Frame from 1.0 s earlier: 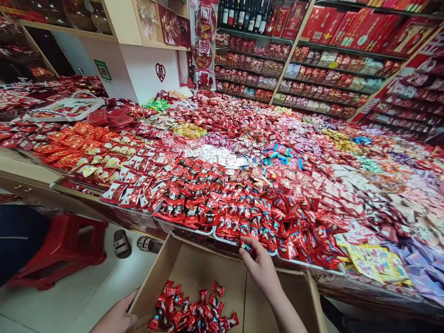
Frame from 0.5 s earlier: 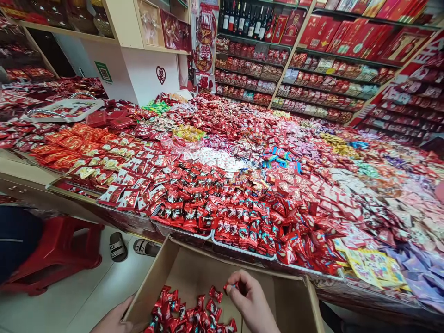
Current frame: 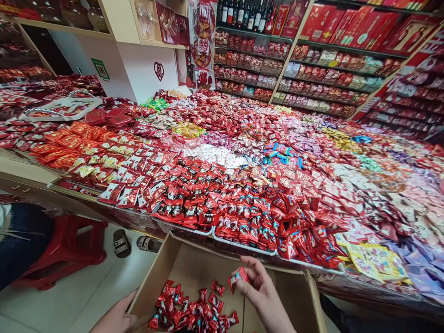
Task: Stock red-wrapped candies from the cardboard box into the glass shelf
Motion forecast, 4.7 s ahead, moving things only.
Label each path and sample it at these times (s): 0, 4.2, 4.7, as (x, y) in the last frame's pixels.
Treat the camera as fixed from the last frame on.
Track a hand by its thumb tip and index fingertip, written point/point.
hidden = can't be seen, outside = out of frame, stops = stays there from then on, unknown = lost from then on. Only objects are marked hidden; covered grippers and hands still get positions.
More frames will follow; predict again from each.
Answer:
right hand: (240, 280)/(240, 262) (260, 220)/(258, 223) outside/(229, 318)

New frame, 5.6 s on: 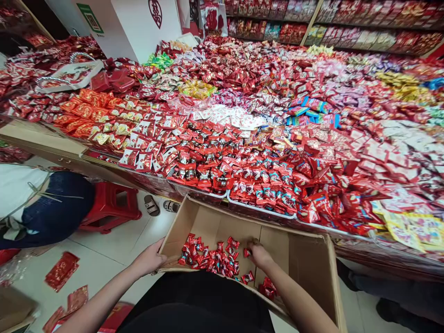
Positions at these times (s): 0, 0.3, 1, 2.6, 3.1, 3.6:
open cardboard box: (246, 259) (244, 257) (234, 241) (203, 265) outside outside
left hand: (165, 258)/(173, 240) (163, 258)/(173, 241) (161, 261)/(173, 239) (121, 289)/(133, 264) (79, 300)/(76, 268) outside
right hand: (248, 252)/(248, 248) (246, 254)/(245, 252) (244, 148)/(238, 151) (271, 268)/(265, 243) (234, 267)/(220, 246) (260, 270)/(243, 230)

